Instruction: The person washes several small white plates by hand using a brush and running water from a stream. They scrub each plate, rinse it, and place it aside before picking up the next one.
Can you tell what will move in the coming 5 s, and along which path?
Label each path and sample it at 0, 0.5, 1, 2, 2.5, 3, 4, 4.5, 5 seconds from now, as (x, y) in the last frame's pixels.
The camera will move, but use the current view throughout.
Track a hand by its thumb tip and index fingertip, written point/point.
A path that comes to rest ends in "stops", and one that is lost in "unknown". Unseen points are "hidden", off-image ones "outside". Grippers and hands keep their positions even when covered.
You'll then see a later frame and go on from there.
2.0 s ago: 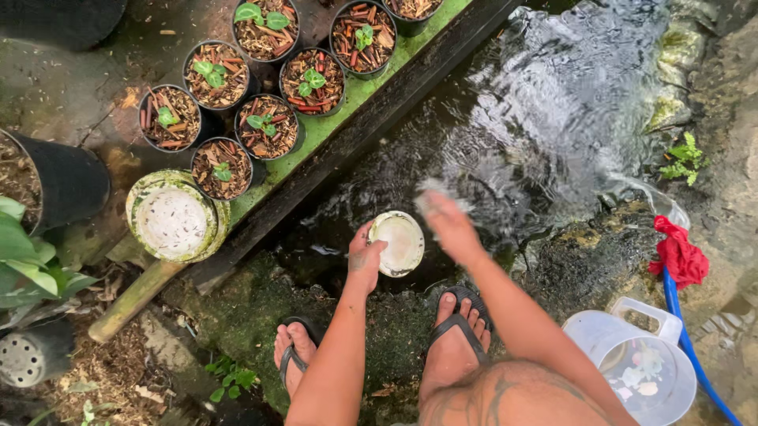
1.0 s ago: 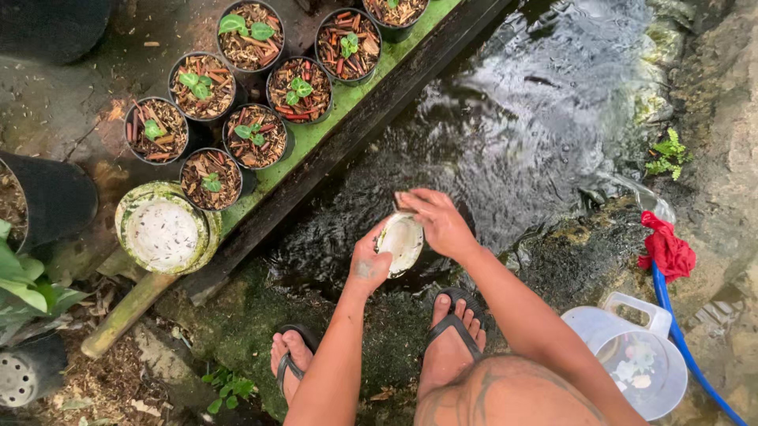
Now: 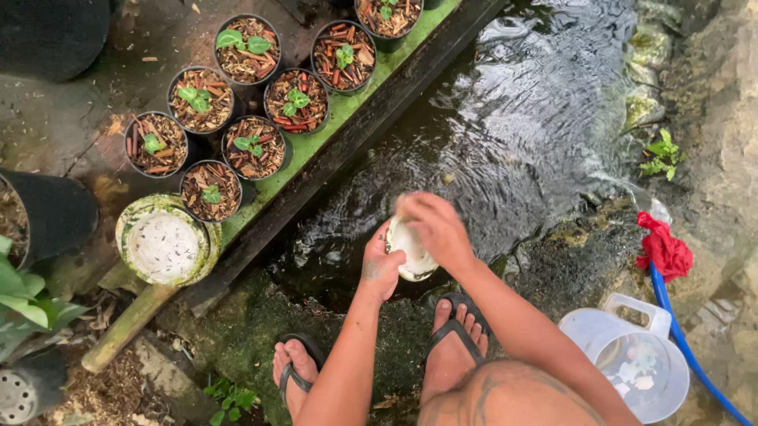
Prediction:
small white plate with green stains: (411, 248) (408, 240) (410, 236) (389, 247) (399, 255) (400, 248) (383, 241) (392, 246) (401, 258)
small wooden scrub brush: (406, 211) (421, 195) (437, 189) (385, 223) (378, 226) (395, 210) (420, 229) (402, 218) (378, 227)
left hand: (406, 256)/(406, 219) (415, 251)/(404, 207) (404, 258)/(404, 212) (390, 253)/(391, 223) (391, 253)/(403, 234) (395, 251)/(399, 217) (367, 239)/(365, 231) (385, 255)/(383, 223) (394, 249)/(396, 220)
right hand: (413, 227)/(407, 206) (411, 221)/(429, 188) (427, 199)/(445, 183) (391, 238)/(393, 211) (397, 239)/(392, 218) (402, 231)/(404, 204) (419, 234)/(431, 216) (409, 237)/(409, 211) (390, 240)/(387, 217)

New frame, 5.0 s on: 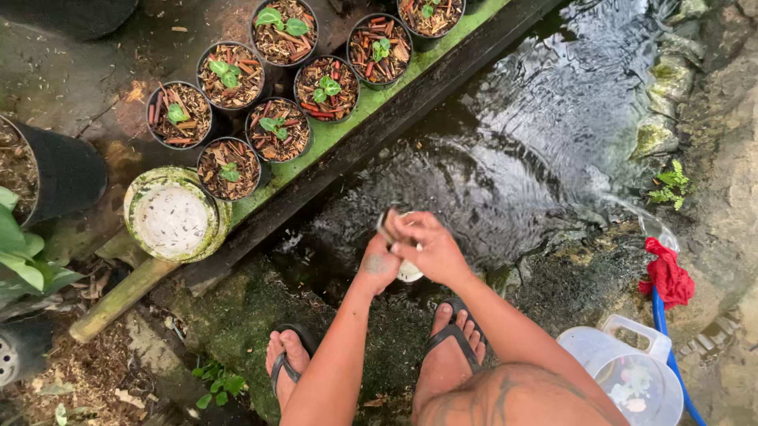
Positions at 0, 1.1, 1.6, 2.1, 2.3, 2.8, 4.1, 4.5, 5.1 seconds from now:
small white plate with green stains: (407, 258) (410, 232) (397, 234) (402, 245) (402, 243) (405, 245) (379, 231) (444, 201) (485, 211)
small wooden scrub brush: (390, 225) (437, 208) (436, 216) (404, 212) (408, 210) (403, 212) (471, 223) (523, 273) outside
left hand: (401, 248)/(406, 219) (392, 222)/(390, 206) (383, 237)/(380, 215) (393, 250)/(394, 216) (393, 250)/(395, 214) (396, 250)/(402, 216) (375, 226)/(373, 216) (420, 217)/(456, 201) (494, 205)/(499, 188)
right hand: (400, 239)/(399, 215) (424, 222)/(439, 194) (432, 219)/(439, 210) (407, 226)/(411, 203) (408, 223)/(409, 199) (407, 231)/(401, 212) (457, 225)/(467, 213) (497, 279)/(518, 254) outside

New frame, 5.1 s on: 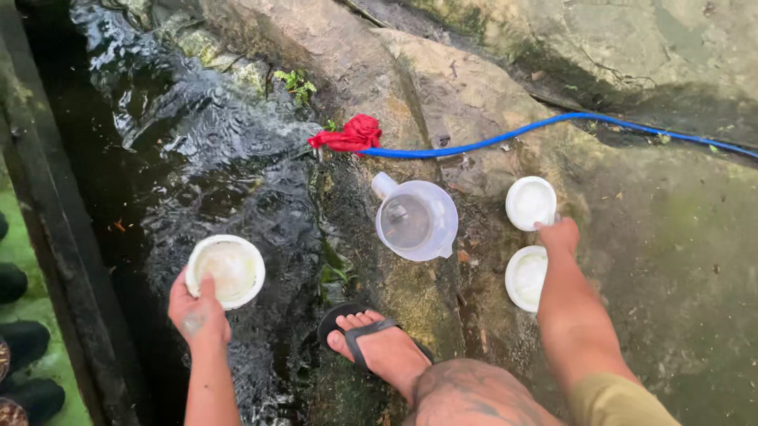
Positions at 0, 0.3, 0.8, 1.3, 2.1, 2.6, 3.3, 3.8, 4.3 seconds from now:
small white plate with green stains: (226, 271) (223, 277) (214, 287) (224, 283) (320, 253) (396, 304) (417, 306) stops
small wooden scrub brush: (557, 220) (551, 220) (545, 217) (545, 212) (355, 227) (521, 228) (467, 268) stops
small stack of white plates: (531, 204) (531, 204) (531, 204) (531, 204) (531, 204) (531, 204) (527, 212) (464, 176) (310, 262)
left hand: (207, 275)/(193, 263) (206, 280)/(193, 269) (196, 287)/(183, 277) (199, 285)/(183, 273) (283, 270)/(276, 257) (383, 300)/(378, 288) (417, 305)/(411, 278) (418, 291)/(410, 257) (333, 327)/(328, 316)
right hand: (533, 218)/(557, 220) (526, 218)/(544, 224) (523, 216)/(543, 218) (528, 213)/(547, 208) (333, 245)/(339, 224) (502, 223)/(508, 232) (511, 222)/(515, 224) (489, 212)/(484, 201) (356, 289)/(344, 271)

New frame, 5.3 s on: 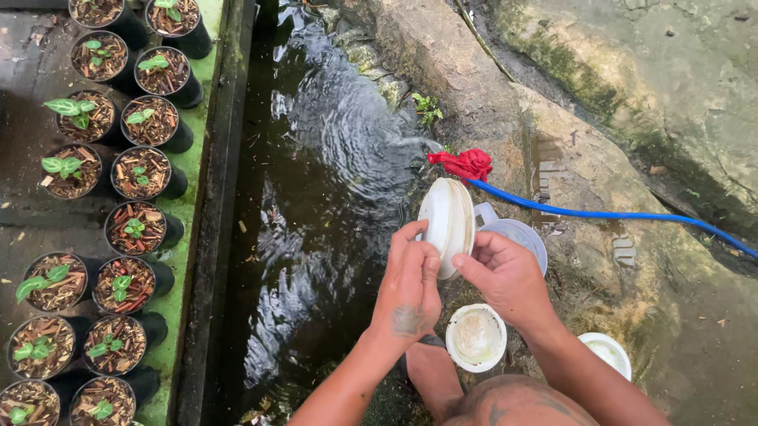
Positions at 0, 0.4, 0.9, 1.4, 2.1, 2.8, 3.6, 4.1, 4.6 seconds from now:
small white plate with green stains: (476, 337) (476, 337) (476, 337) (476, 337) (508, 331) (358, 265) (298, 184) (300, 273) (315, 275)
small white plate with brown stains: (438, 230) (416, 214) (385, 217) (374, 221) (291, 302) (279, 360) (244, 290) hidden hidden
small stack of white plates: (455, 226) (478, 222) (612, 233) (580, 247) stops
left hand: (435, 254)/(433, 254) (383, 229)/(393, 229) (338, 224)/(357, 208) (349, 215)/(351, 206) (277, 302)/(271, 297) (302, 363)/(293, 331) (246, 302)/(228, 286) (244, 305)/(249, 281) (260, 295)/(268, 280)
right hand: (457, 258)/(453, 243) (496, 247)/(493, 231) (592, 249)/(603, 246) (530, 303)/(535, 294) (512, 318)/(519, 311) (353, 259)/(360, 255) (290, 187)/(276, 183) (289, 269)/(289, 242) (300, 257)/(300, 249)

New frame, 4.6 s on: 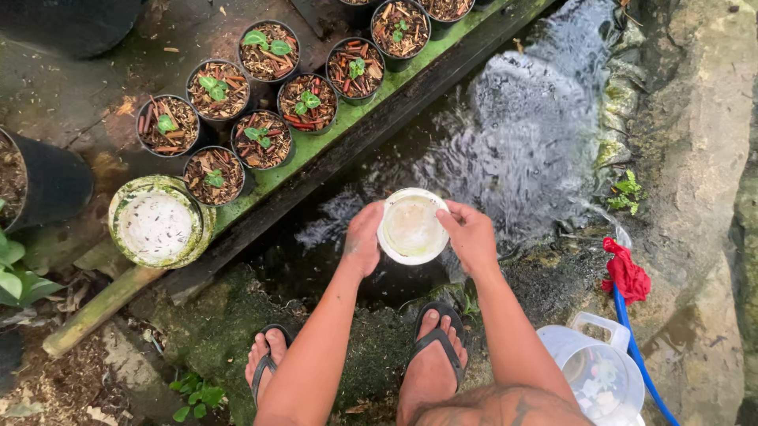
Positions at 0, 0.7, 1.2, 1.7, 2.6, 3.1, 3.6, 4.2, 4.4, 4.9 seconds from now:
small white plate with green stains: (413, 226) (437, 223) outside (644, 360) (468, 245) (470, 235) (478, 232) (394, 213) (388, 223) (395, 227)
small wooden scrub brush: outside outside outside outside outside outside outside (478, 211) (415, 202) (416, 195)
left hand: (379, 207)/(392, 201) (410, 198)/(414, 195) (473, 229)/(473, 213) (557, 312)/(566, 282) (453, 235)/(452, 213) (467, 226)/(468, 207) (466, 234)/(477, 214) (383, 224)/(395, 201) (377, 231)/(392, 209) (381, 234)/(395, 217)
right hand: (440, 213)/(441, 204) (463, 217)/(462, 208) outside (649, 392)/(663, 385) (619, 414)/(616, 415) outside outside (468, 217)/(476, 207) (423, 228)/(419, 210) (417, 215)/(405, 203)

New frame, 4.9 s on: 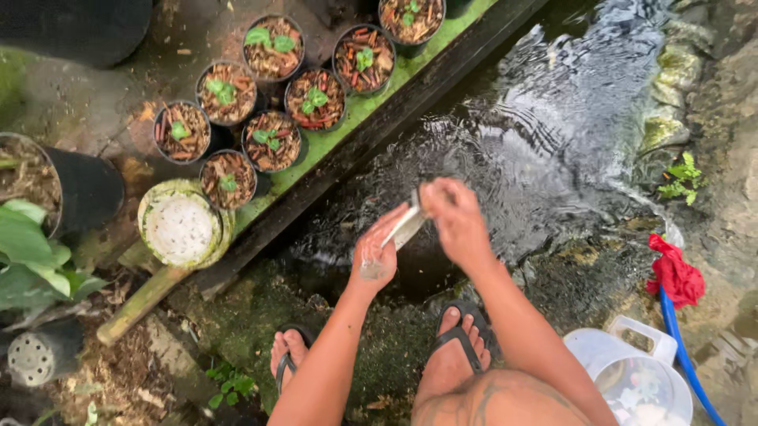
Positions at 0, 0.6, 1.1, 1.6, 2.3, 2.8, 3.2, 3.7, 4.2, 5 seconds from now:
small white plate with green stains: (405, 226) (402, 229) (409, 231) (404, 222) (410, 219) (397, 221) (404, 221) (404, 225) (405, 228) (395, 239)
small wooden scrub brush: (423, 199) (475, 208) (435, 212) (424, 196) (450, 207) (490, 221) (436, 192) (391, 235) (436, 204) (498, 230)
left hand: (390, 233)/(405, 215) (387, 236)/(385, 211) (398, 224)/(399, 211) (395, 232)/(406, 211) (414, 239)/(392, 204) (383, 228)/(375, 208) (391, 223)/(396, 206) (392, 226)/(401, 208) (393, 232)/(400, 213) (386, 240)/(374, 220)
right hand: (427, 215)/(414, 203) (474, 210)/(476, 199) (437, 222)/(435, 199) (429, 221)/(409, 205) (431, 217)/(454, 193) (483, 213)/(484, 212) (443, 208)/(440, 186) (416, 229)/(400, 228) (441, 214)/(444, 188) (490, 223)/(492, 213)

